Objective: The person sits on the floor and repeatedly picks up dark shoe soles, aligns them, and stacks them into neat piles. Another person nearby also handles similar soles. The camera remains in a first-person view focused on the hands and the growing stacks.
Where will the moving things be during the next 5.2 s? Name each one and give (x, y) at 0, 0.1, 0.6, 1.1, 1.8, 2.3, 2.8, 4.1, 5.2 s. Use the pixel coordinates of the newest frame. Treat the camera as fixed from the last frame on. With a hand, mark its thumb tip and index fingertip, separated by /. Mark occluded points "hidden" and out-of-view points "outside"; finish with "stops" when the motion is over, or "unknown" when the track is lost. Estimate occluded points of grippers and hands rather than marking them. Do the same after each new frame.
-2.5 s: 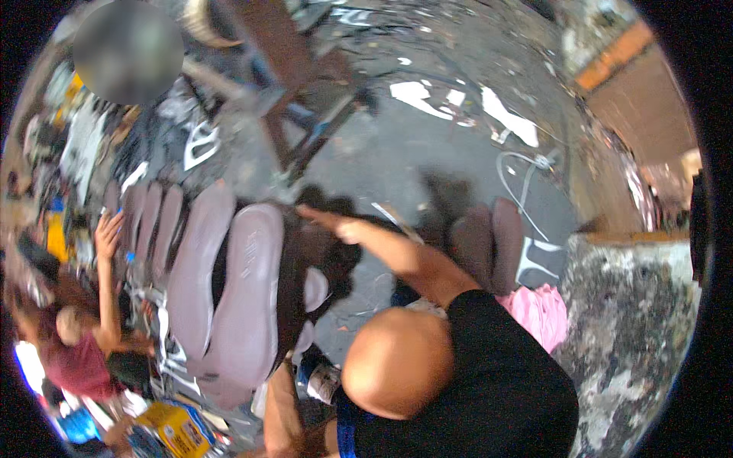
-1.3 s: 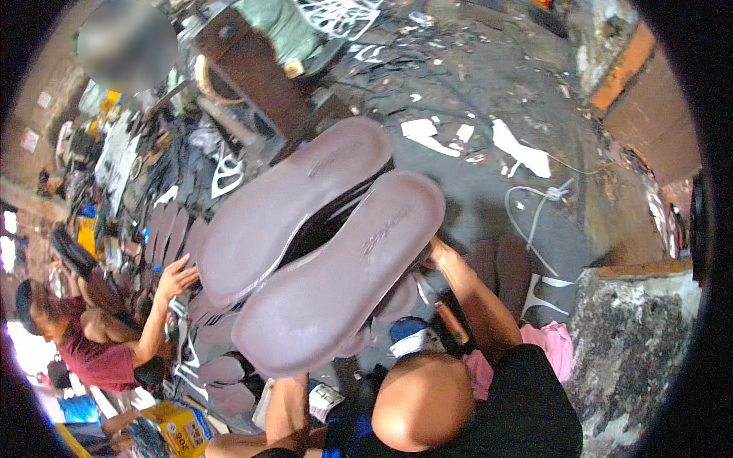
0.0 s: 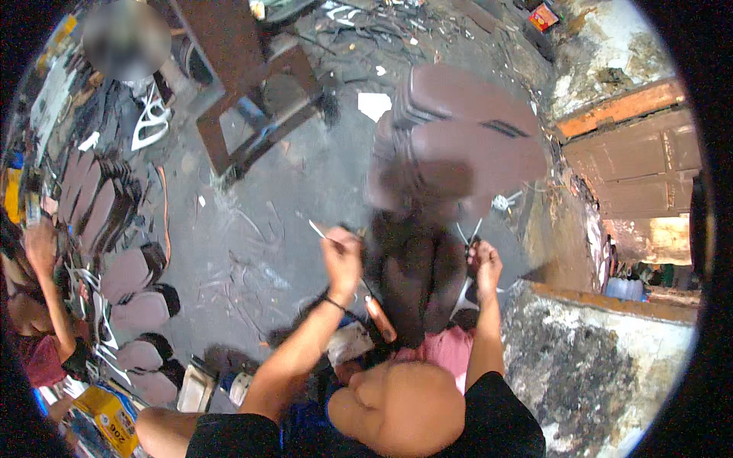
stack of brown soles: (407, 281) (421, 291) (417, 285) (409, 290) (229, 310) stops
stack of brown soles: (447, 281) (458, 286) (457, 277) (455, 272) (268, 258) (268, 251) (244, 280) stops
left hand: (361, 235)/(345, 227) (414, 292)/(392, 269) (426, 282)/(411, 256) (423, 297)/(399, 270) (255, 302)/(221, 298) (281, 290)/(232, 288) (250, 349)/(175, 313) (246, 213)/(228, 211) (251, 383)/(226, 348)
right hand: (481, 244)/(477, 246) (477, 282)/(479, 288) (455, 285)/(461, 280) (430, 270)/(437, 251) (283, 270)/(289, 237) (301, 251)/(289, 219) (239, 214)/(213, 189) (296, 273)/(286, 258) (296, 265)/(287, 249)

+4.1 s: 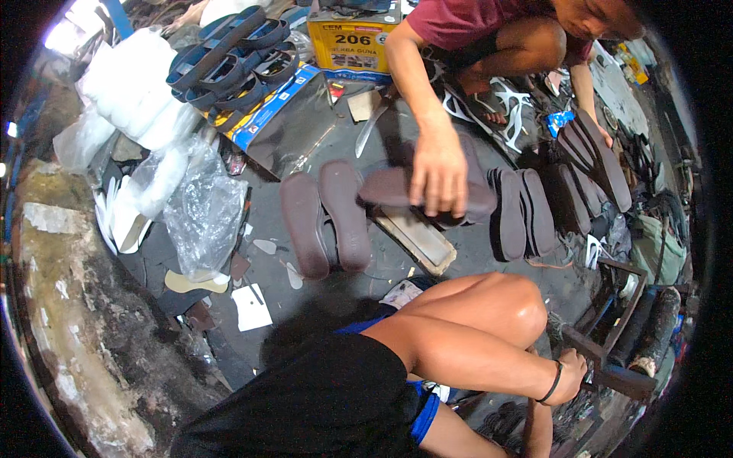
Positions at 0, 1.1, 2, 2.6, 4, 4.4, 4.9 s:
small bunch of brown soles: hidden hidden (609, 292) (609, 292) (571, 330) (541, 320) hidden
pair of brown soles: (424, 192) (424, 192) (424, 192) (424, 192) (424, 192) (424, 192) (522, 261)
left hand: (557, 365)/(563, 358) (529, 403)/(546, 389) (576, 293)/(587, 272) (532, 319)/(541, 302) (534, 296)/(532, 279) (511, 285)/(503, 277) (480, 329)/(483, 291)
right hand: (493, 363)/(499, 353) (497, 363)/(502, 352) (537, 282)/(536, 286) (550, 287)/(558, 295) (534, 314)/(533, 302) (500, 332)/(516, 325) (534, 293)/(549, 301)

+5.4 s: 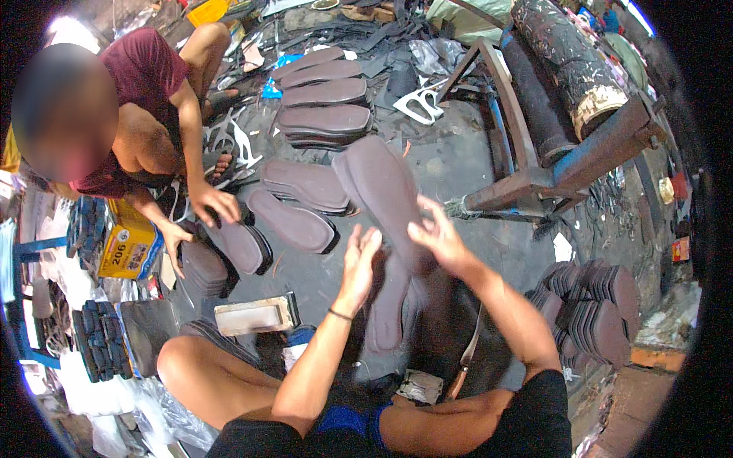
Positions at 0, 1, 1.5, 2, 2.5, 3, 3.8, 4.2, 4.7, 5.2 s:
stack of brown soles: (389, 307) (389, 307) (385, 292) (364, 281) (395, 299) (375, 273) (391, 277) (380, 277) (427, 272) (436, 276)
stack of brown soles: (433, 303) (436, 289) (429, 285) (445, 279) (456, 281) (462, 271) (460, 276) (455, 287) (475, 286) (472, 282)
pair of brown soles: (384, 197) (357, 297) hidden hidden hidden hidden hidden hidden hidden hidden
left hand: (374, 239)/(366, 227) (346, 278)/(352, 268) (378, 290)/(353, 287) (372, 308)/(336, 278) (390, 316)/(358, 283) (385, 310)/(345, 282) (387, 310)/(354, 279) (378, 310)/(341, 274) (433, 283)/(405, 268) (425, 291)/(399, 278)
right hand: (408, 228)/(414, 199) (419, 288)/(425, 271) (424, 291)/(438, 279) (438, 309)/(470, 270) (429, 302)/(472, 279) (435, 304)/(483, 289) (438, 308)/(484, 294) (434, 316)/(476, 297) (466, 295)/(467, 290) (473, 370)/(484, 370)

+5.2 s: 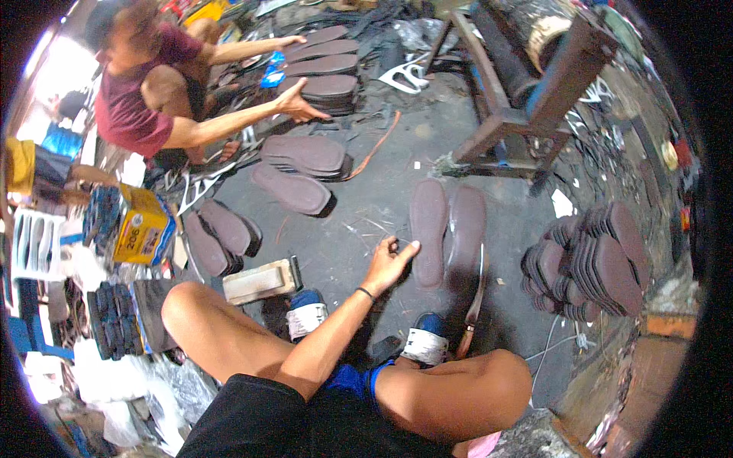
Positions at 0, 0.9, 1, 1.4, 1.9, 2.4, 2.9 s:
stack of brown soles: (292, 189) (292, 189) (292, 189) (292, 188) (330, 250) (313, 238) (324, 240)
left hand: (418, 246)/(395, 240) (292, 213)/(292, 220) (302, 203)/(298, 219) (309, 188)/(306, 198) (316, 269)/(318, 228) (310, 266)/(292, 196) (287, 259)/(290, 197)
right hand: (481, 333)/(493, 334) (610, 300)/(623, 284) (601, 268)/(615, 242) (446, 276)/(459, 234) (352, 268)/(344, 225) (332, 260)/(353, 225) (328, 265)/(353, 230)

